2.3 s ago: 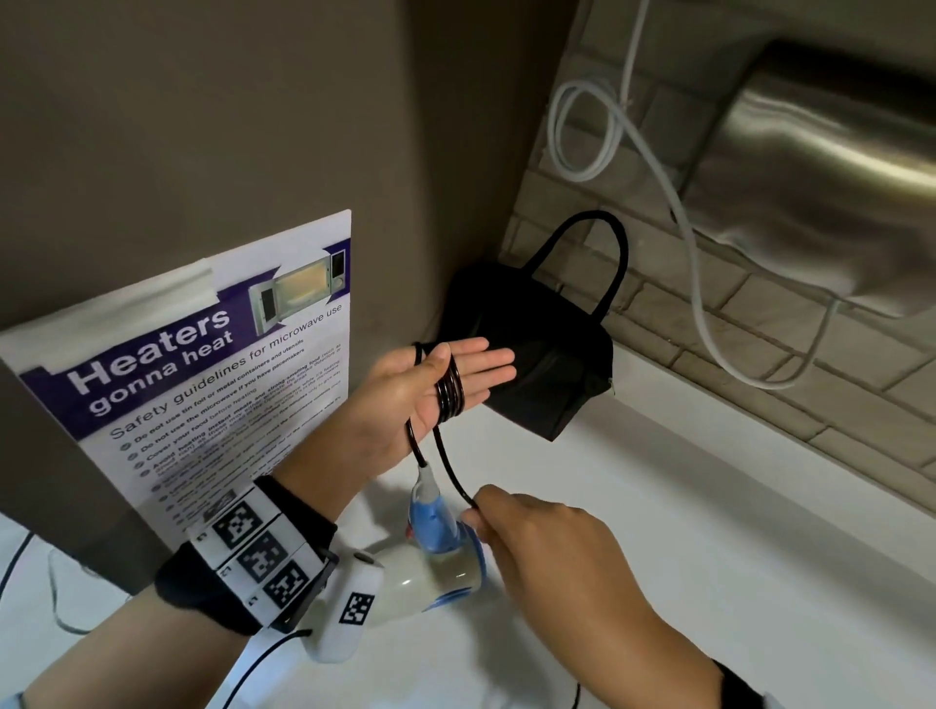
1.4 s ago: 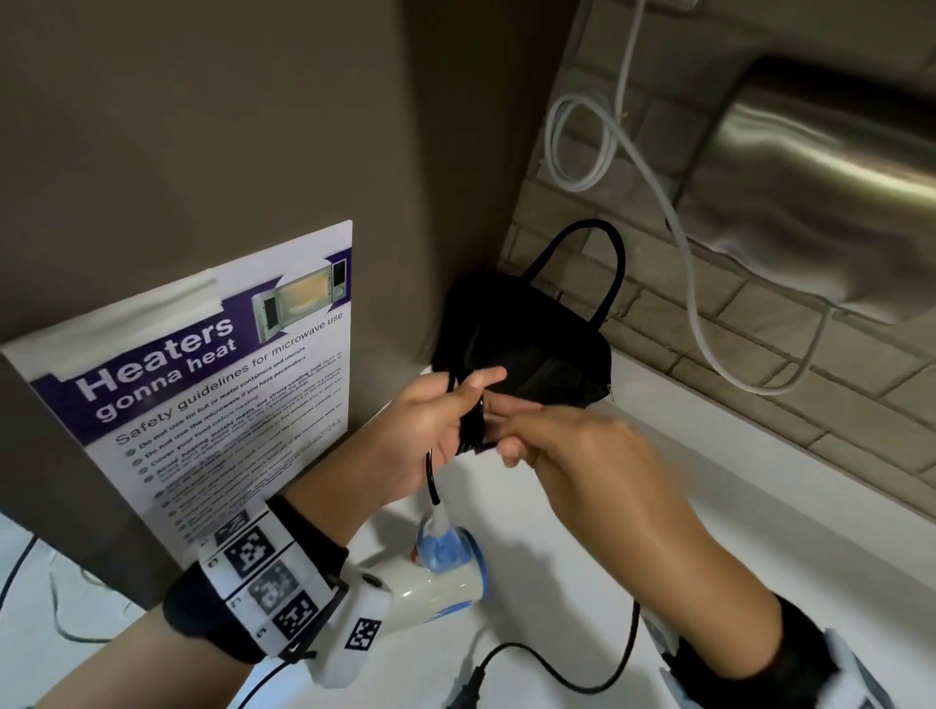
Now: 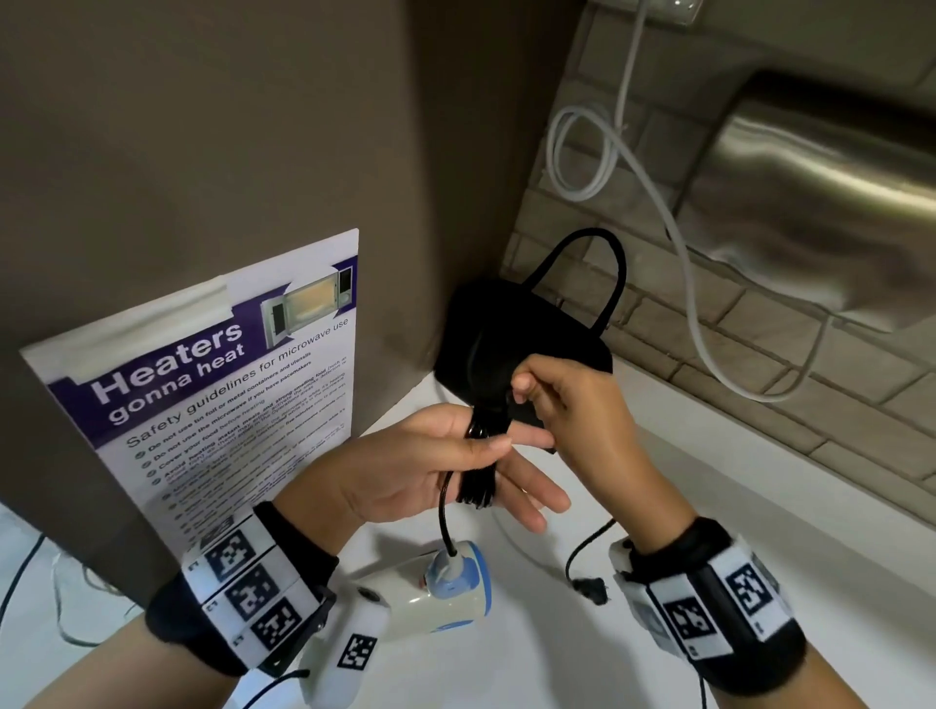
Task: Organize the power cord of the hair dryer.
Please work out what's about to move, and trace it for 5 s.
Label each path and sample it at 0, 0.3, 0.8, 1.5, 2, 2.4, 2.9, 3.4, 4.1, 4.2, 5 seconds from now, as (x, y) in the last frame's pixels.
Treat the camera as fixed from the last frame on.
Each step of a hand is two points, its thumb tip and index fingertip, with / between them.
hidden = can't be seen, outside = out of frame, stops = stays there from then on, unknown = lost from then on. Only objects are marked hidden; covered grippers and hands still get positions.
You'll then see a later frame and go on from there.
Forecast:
white and blue hair dryer with black cord: (437, 591) (435, 583) (429, 571) (428, 576) (432, 587) (434, 590) (434, 587) (437, 589) (438, 590) (437, 591) (434, 581)
left hand: (509, 441)/(560, 442) (487, 399)/(531, 388) (432, 350)/(470, 345) (441, 359)/(481, 363) (496, 388)/(527, 410) (487, 386)/(542, 432) (489, 384)/(534, 418) (494, 386)/(502, 417) (495, 389)/(490, 424) (505, 401)/(490, 435) (493, 398)/(481, 441)
right hand: (521, 379)/(521, 401) (523, 444)/(511, 472) (519, 548)/(492, 541) (540, 648)/(490, 619) (568, 463)/(499, 465) (530, 329)/(518, 355) (509, 409)/(500, 438) (524, 412)/(518, 444) (509, 406)/(472, 401) (504, 420)/(465, 409) (500, 435)/(495, 450)

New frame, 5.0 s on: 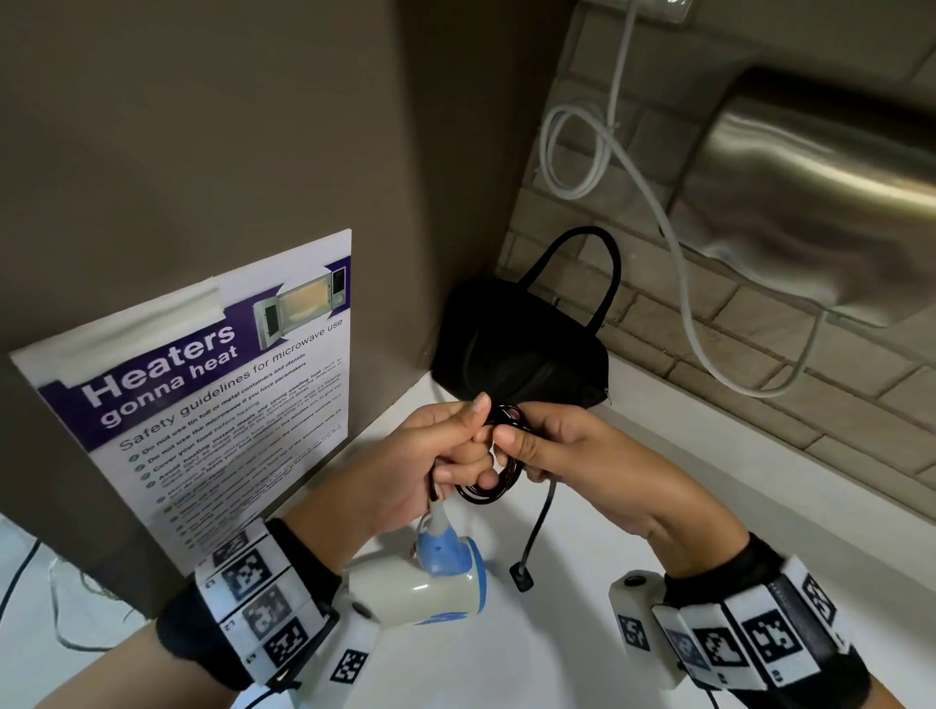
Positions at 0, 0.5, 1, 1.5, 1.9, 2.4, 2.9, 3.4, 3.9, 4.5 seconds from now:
white and blue hair dryer with black cord: (430, 580) (429, 582) (434, 582) (435, 585) (427, 574) (424, 568) (420, 564) (418, 565) stops
left hand: (488, 397)/(476, 440) (485, 401)/(488, 442) (474, 409)/(480, 442) (481, 416)/(485, 445) (436, 387)/(431, 409) (424, 382)/(414, 399) (418, 375)/(414, 394) (416, 376)/(410, 396) (420, 387)/(413, 410) (451, 406)/(449, 432)
right hand: (495, 433)/(490, 449) (522, 398)/(513, 436) (516, 383)/(511, 424) (524, 387)/(520, 434) (558, 433)/(535, 441) (589, 509)/(573, 526) (578, 544)/(592, 545) (544, 594)/(537, 608) (575, 500)/(559, 513) (576, 470)/(557, 466)

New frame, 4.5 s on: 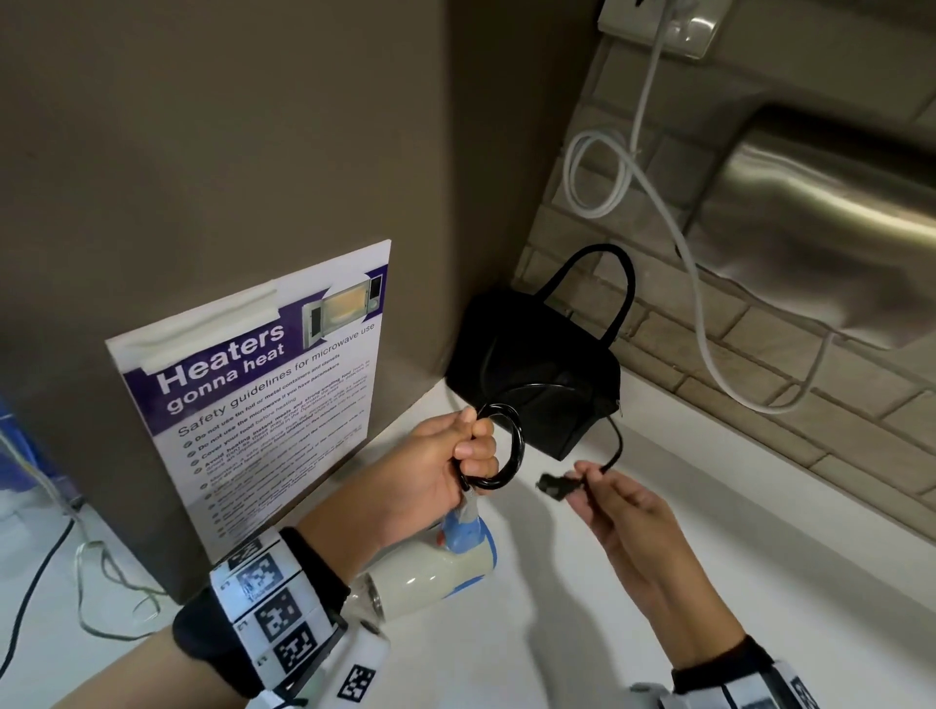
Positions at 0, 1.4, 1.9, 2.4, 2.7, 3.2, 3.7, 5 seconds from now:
left hand: (477, 409)/(476, 432) (489, 414)/(509, 440) (484, 408)/(493, 438) (445, 380)/(448, 401) (471, 394)/(470, 418) (454, 384)/(451, 405) (484, 403)/(479, 427) (486, 401)/(506, 431)
right hand: (591, 476)/(573, 471) (519, 451)/(501, 429) (503, 467)/(504, 440) (603, 575)/(567, 575) (606, 570)/(583, 586) (571, 518)/(553, 543) (585, 438)/(566, 445) (512, 437)/(493, 438)

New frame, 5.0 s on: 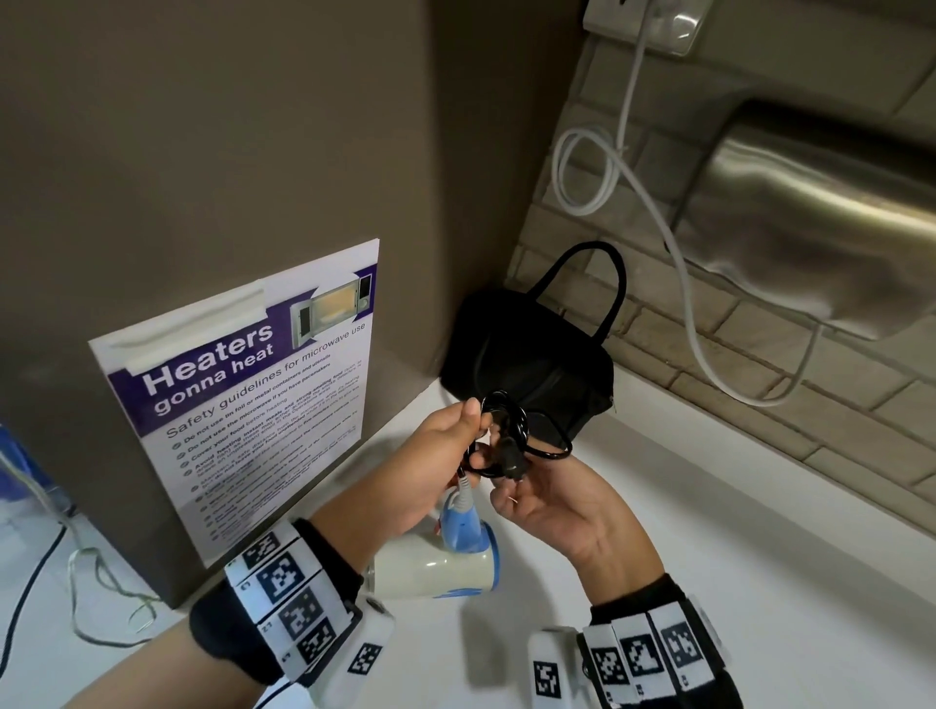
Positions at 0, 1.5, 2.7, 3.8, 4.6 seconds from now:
left hand: (478, 399)/(498, 428) (447, 384)/(469, 408) (471, 404)/(492, 423) (470, 409)/(495, 420) (473, 422)/(497, 420)
right hand: (503, 433)/(485, 435) (546, 541)/(519, 536) (520, 492)/(497, 486) (495, 470)/(480, 446) (489, 435)/(484, 414)

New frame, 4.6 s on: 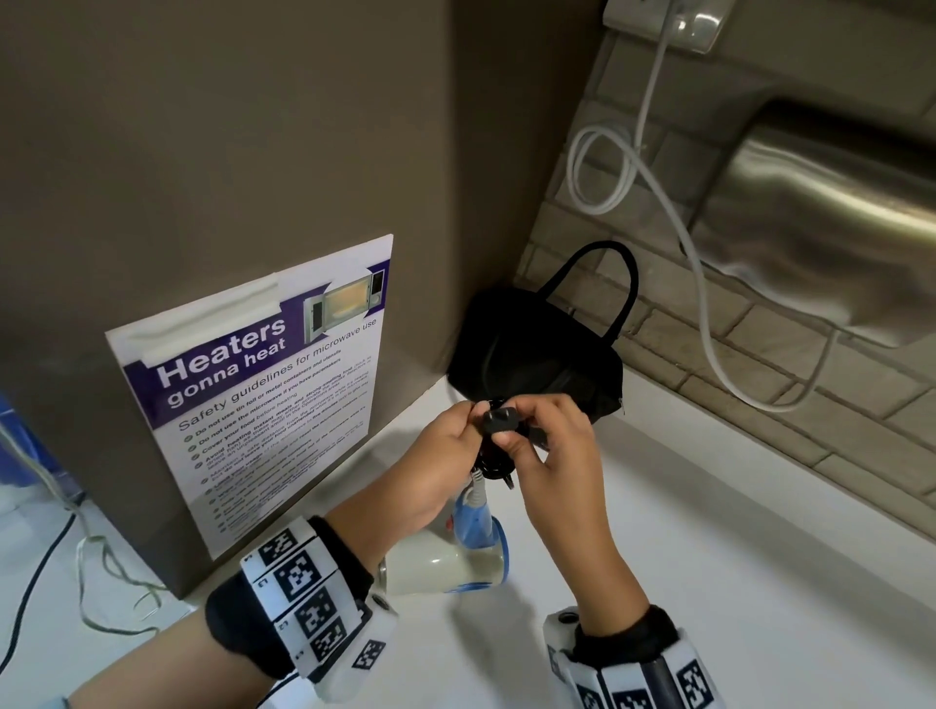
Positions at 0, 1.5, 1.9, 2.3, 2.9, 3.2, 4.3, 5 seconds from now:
left hand: (482, 421)/(507, 420) (488, 418)/(517, 435) (458, 397)/(484, 411) (462, 394)/(485, 400) (480, 399)/(488, 438) (487, 386)/(499, 406) (502, 401)/(492, 427) (498, 403)/(496, 431)
right hand: (499, 435)/(495, 414) (521, 365)/(517, 358) (516, 418)/(529, 415) (529, 499)/(506, 474) (507, 480)/(498, 486) (515, 465)/(490, 454) (513, 450)/(504, 430) (524, 428)/(513, 424)

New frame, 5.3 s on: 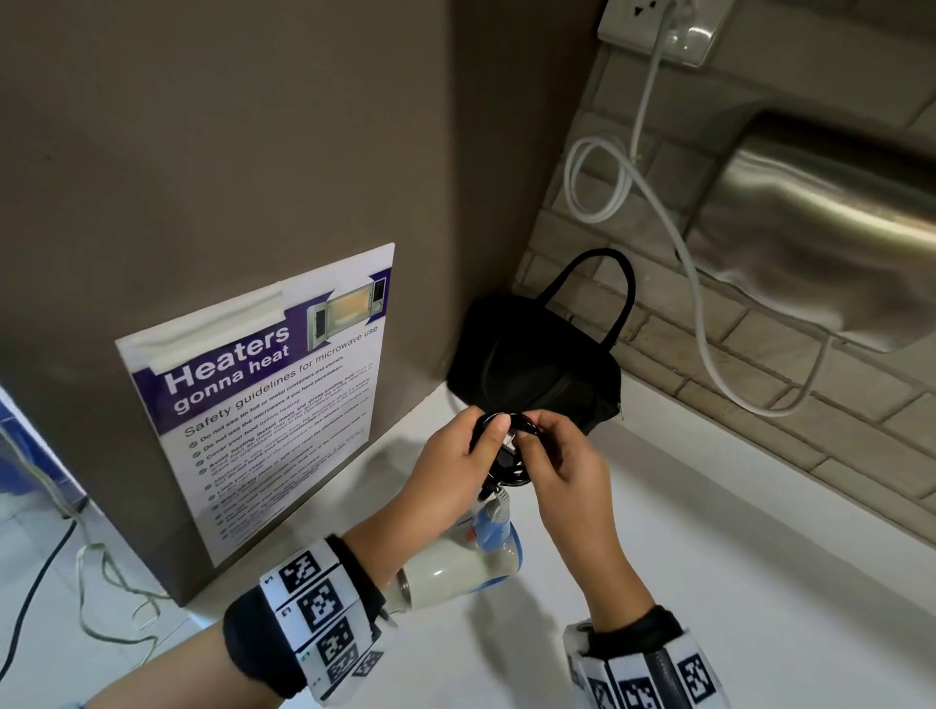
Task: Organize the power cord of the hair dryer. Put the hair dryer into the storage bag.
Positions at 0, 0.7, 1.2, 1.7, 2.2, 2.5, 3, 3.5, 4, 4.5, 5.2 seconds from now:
white and blue hair dryer with black cord: (468, 560) (467, 557) (468, 559) (467, 564) (450, 576) (453, 576) (454, 573) (477, 564) (528, 653) (536, 661) (522, 659)
left hand: (503, 412)/(504, 433) (496, 408)/(499, 427) (500, 408)/(510, 415) (514, 409)/(535, 410) (534, 450)/(520, 389) (546, 450)/(559, 426) (539, 451)/(535, 438) (496, 529)/(498, 490) (563, 573)/(553, 558) (558, 594)/(547, 568) (447, 554)/(458, 554)
right hand: (525, 435)/(516, 419) (518, 454)/(519, 420) (507, 447)/(516, 444) (536, 409)/(540, 385) (549, 405)/(543, 387) (554, 390)/(555, 370) (546, 423)/(525, 426) (600, 426)/(588, 423) (618, 559)/(611, 564) (635, 589)/(627, 590) (522, 574)/(507, 548)

